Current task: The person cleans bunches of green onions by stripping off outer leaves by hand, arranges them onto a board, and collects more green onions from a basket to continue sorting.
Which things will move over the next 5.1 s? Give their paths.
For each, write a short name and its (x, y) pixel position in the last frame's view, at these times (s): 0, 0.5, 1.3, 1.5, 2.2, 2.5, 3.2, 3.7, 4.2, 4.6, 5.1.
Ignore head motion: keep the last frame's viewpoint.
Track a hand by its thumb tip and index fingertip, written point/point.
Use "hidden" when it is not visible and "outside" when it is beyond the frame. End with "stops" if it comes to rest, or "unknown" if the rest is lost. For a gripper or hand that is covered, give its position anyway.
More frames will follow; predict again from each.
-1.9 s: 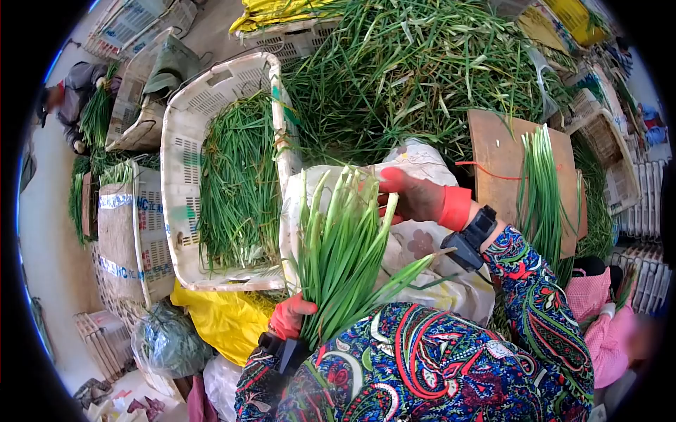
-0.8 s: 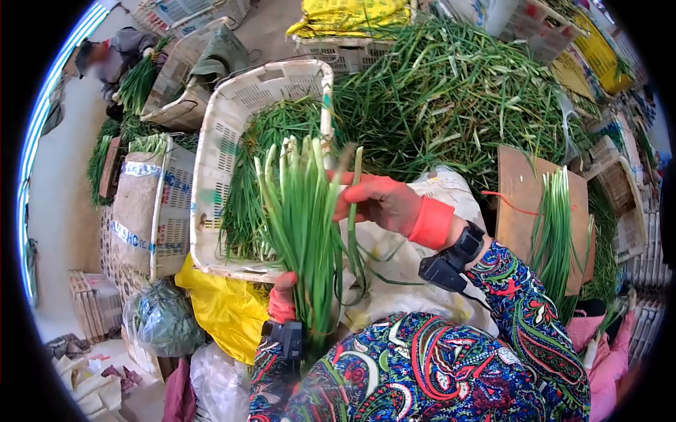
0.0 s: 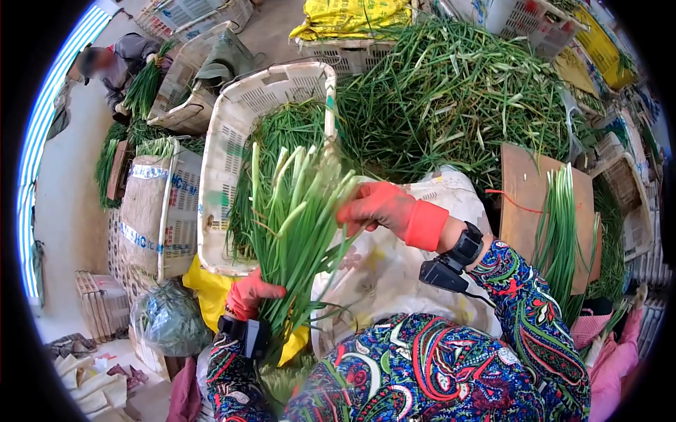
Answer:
bunch of green onions: (296, 237) (347, 269) (346, 267) (347, 266) (354, 263) (346, 264) (358, 260) (354, 259) stops
left hand: (281, 294)/(290, 267) (332, 313)/(341, 289) (319, 305)/(343, 293) (324, 306)/(341, 293) (344, 313)/(346, 289) (337, 311)/(339, 288) (349, 307)/(351, 285) (346, 304)/(344, 283) (342, 291)/(339, 275) (349, 295)/(344, 272) (357, 297)/(348, 271)
right hand: (342, 215)/(339, 216) (374, 210)/(375, 208) (367, 216)/(363, 200) (377, 209)/(373, 206) (379, 198)/(374, 199) (419, 129)/(403, 129) (389, 205)/(398, 211) (495, 66)/(481, 61) (351, 241)/(367, 234) (359, 237)/(364, 232) (348, 233)/(349, 237)

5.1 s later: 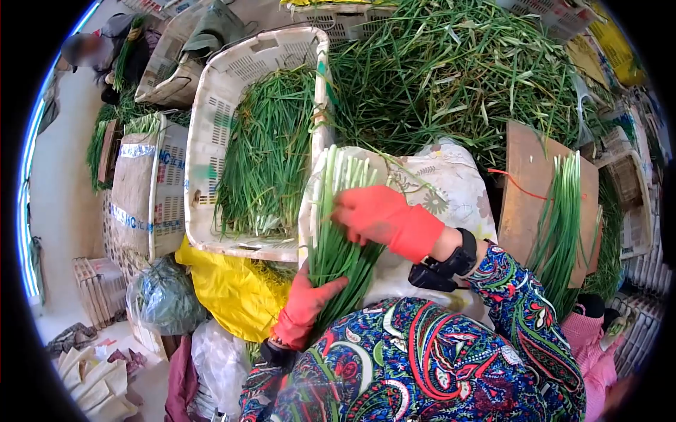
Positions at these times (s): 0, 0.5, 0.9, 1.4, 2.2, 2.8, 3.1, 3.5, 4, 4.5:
bunch of green onions: (340, 243) (350, 239) (345, 240) (349, 239) (345, 238) (339, 236) (340, 236) (357, 237) (335, 236) (358, 202)
left hand: (345, 282)/(336, 252) (345, 283)/(337, 250) (321, 273)/(325, 259) (338, 277)/(329, 249) (327, 272)/(325, 253) (320, 270)/(320, 255) (325, 269)/(323, 251) (345, 287)/(338, 250) (315, 281)/(320, 259) (346, 252)/(319, 201)
right hand: (335, 213)/(337, 217) (439, 61)/(428, 63) (368, 146)/(371, 166) (354, 187)/(357, 183) (384, 150)/(377, 131) (471, 44)/(463, 35) (356, 235)/(363, 225) (351, 190)/(351, 190) (457, 112)/(443, 95) (398, 124)/(372, 112)

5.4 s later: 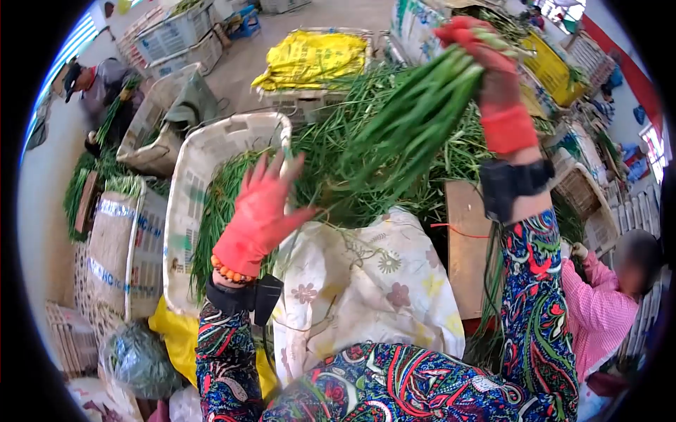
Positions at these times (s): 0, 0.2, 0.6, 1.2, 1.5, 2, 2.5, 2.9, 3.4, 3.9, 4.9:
bunch of green onions: (417, 116) (419, 135) (399, 137) (314, 251) (316, 252) (298, 241) (302, 242) (280, 245) (289, 236) (307, 236) (315, 233)
left hand: (307, 208)/(303, 152) (415, 153)/(417, 82) (323, 257)/(321, 231) (308, 304)/(319, 286) (312, 317)/(315, 298) (286, 306)/(290, 315) (284, 314)/(289, 323) (266, 316)/(271, 324) (299, 313)/(299, 305) (318, 308)/(315, 293) (322, 303)/(324, 285)
right hand: (465, 43)/(453, 29) (414, 66)/(410, 53) (417, 60)/(418, 28) (305, 342)/(281, 325) (317, 340)/(294, 341) (362, 255)/(359, 263) (348, 221)/(339, 227) (429, 137)/(421, 131) (349, 231)/(343, 214) (319, 303)/(326, 305) (330, 311)/(331, 316)

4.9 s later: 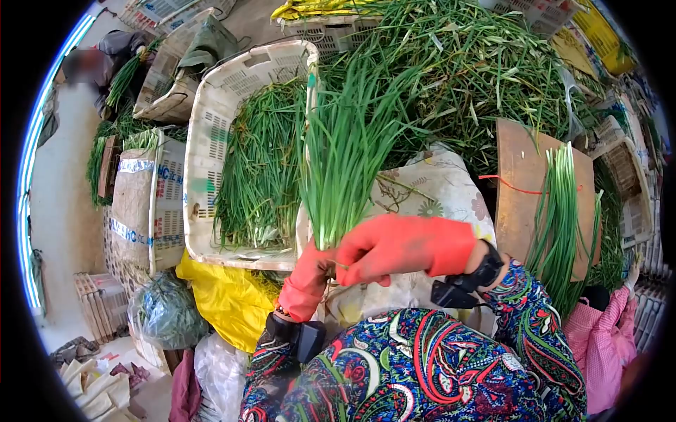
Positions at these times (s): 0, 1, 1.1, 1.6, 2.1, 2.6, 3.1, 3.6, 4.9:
bunch of green onions: (343, 169) (322, 171) (327, 167) (327, 150) (314, 180) (326, 175) (321, 186) stops
left hand: (349, 255)/(352, 232) (324, 237)/(331, 236) (325, 230)/(332, 230) (332, 252)/(328, 233) (327, 256)/(327, 242) (337, 259)/(328, 232) (330, 254)/(337, 247) (320, 252)/(329, 245) (319, 259)/(322, 252)
right hand: (355, 276)/(356, 280) (345, 228)/(348, 234) (344, 240)/(344, 244) (335, 207)/(318, 216) (410, 157)/(403, 154) (318, 249)/(334, 243) (325, 241)/(336, 248) (335, 242)/(335, 250) (375, 194)/(380, 202)

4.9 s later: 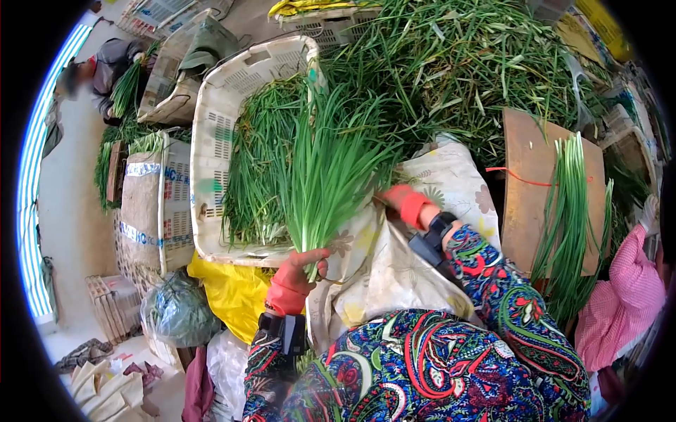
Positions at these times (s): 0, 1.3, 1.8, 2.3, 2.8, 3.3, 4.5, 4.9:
bunch of green onions: (322, 185) (315, 187) (305, 184) (288, 227) (305, 225) (323, 216) (602, 219) (560, 213)
left hand: (322, 258)/(326, 251) (302, 283)/(296, 268) (200, 248)/(209, 216) (200, 242)/(222, 209) (210, 253)/(226, 221) (209, 257)/(228, 224) (616, 162)/(637, 180) (539, 174)/(559, 168)
right hand: (380, 189)/(385, 197) (367, 159)/(358, 160) (470, 90)/(486, 71) (288, 205)/(227, 155) (311, 181)/(298, 172) (384, 71)/(391, 45) (609, 255)/(634, 224) (551, 192)/(585, 185)

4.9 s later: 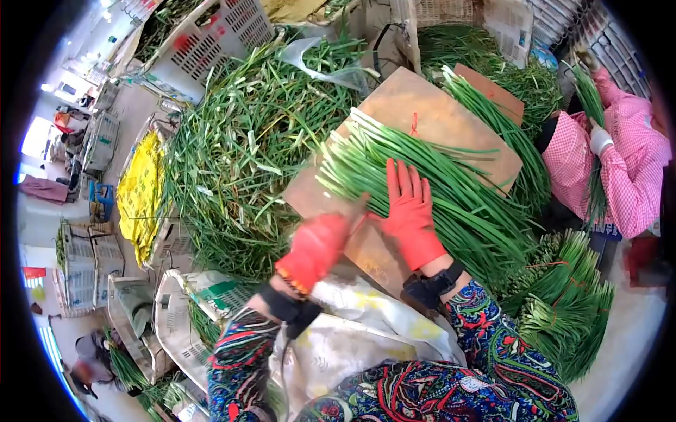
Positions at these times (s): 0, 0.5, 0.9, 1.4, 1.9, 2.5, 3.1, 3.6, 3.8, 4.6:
bunch of green onions: (417, 195) (407, 191) (396, 188) stops
left hand: (340, 231)/(351, 195) (373, 212)/(380, 174) (329, 161)/(353, 137) (303, 154)/(318, 132) (306, 161)/(326, 148) (267, 164)/(276, 146) (351, 173)/(332, 165) (338, 162)/(331, 161) (335, 158)/(328, 156) (149, 180)/(148, 160)
right hand: (374, 214)/(395, 161) (403, 170)/(427, 138) unknown

